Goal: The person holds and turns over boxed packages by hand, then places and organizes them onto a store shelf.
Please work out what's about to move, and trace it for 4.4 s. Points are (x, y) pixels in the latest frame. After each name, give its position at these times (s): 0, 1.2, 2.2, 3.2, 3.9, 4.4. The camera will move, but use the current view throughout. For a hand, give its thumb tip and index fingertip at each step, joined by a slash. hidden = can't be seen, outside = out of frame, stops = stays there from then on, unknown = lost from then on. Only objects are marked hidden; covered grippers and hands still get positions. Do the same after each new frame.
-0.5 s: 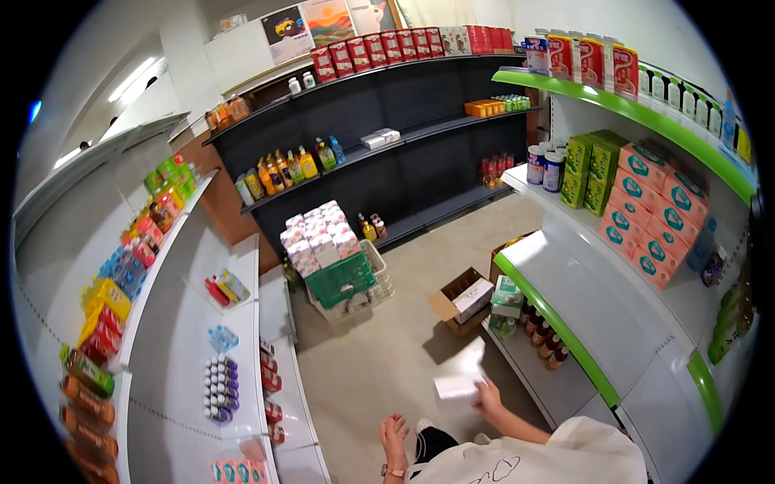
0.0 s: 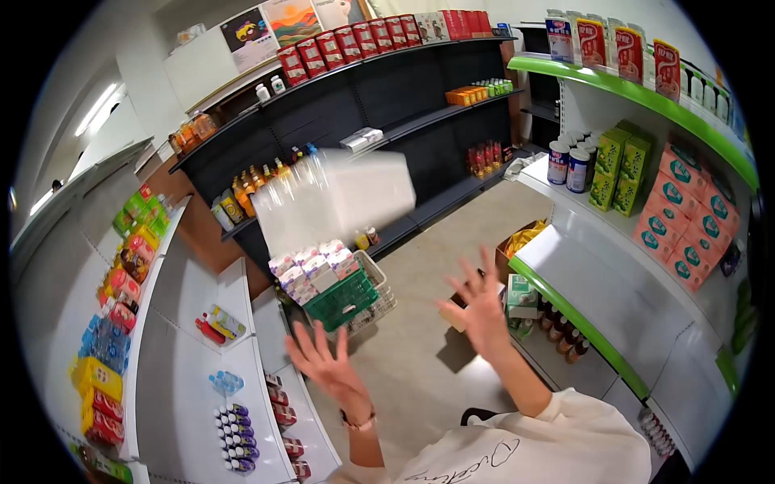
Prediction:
white boxed package: (335, 198) (363, 232) (360, 175) (358, 129) (346, 132) (346, 132)
left hand: (331, 380)/(292, 332) (350, 241)/(361, 238) (354, 177)/(352, 180) (358, 133)/(348, 130) (346, 134)/(337, 135) (347, 135)/(336, 136)
right hand: (491, 295)/(483, 249) (366, 210)/(366, 214) (369, 166)/(373, 170) (361, 130)/(366, 126) (351, 133)/(352, 130) (363, 131)/(367, 126)

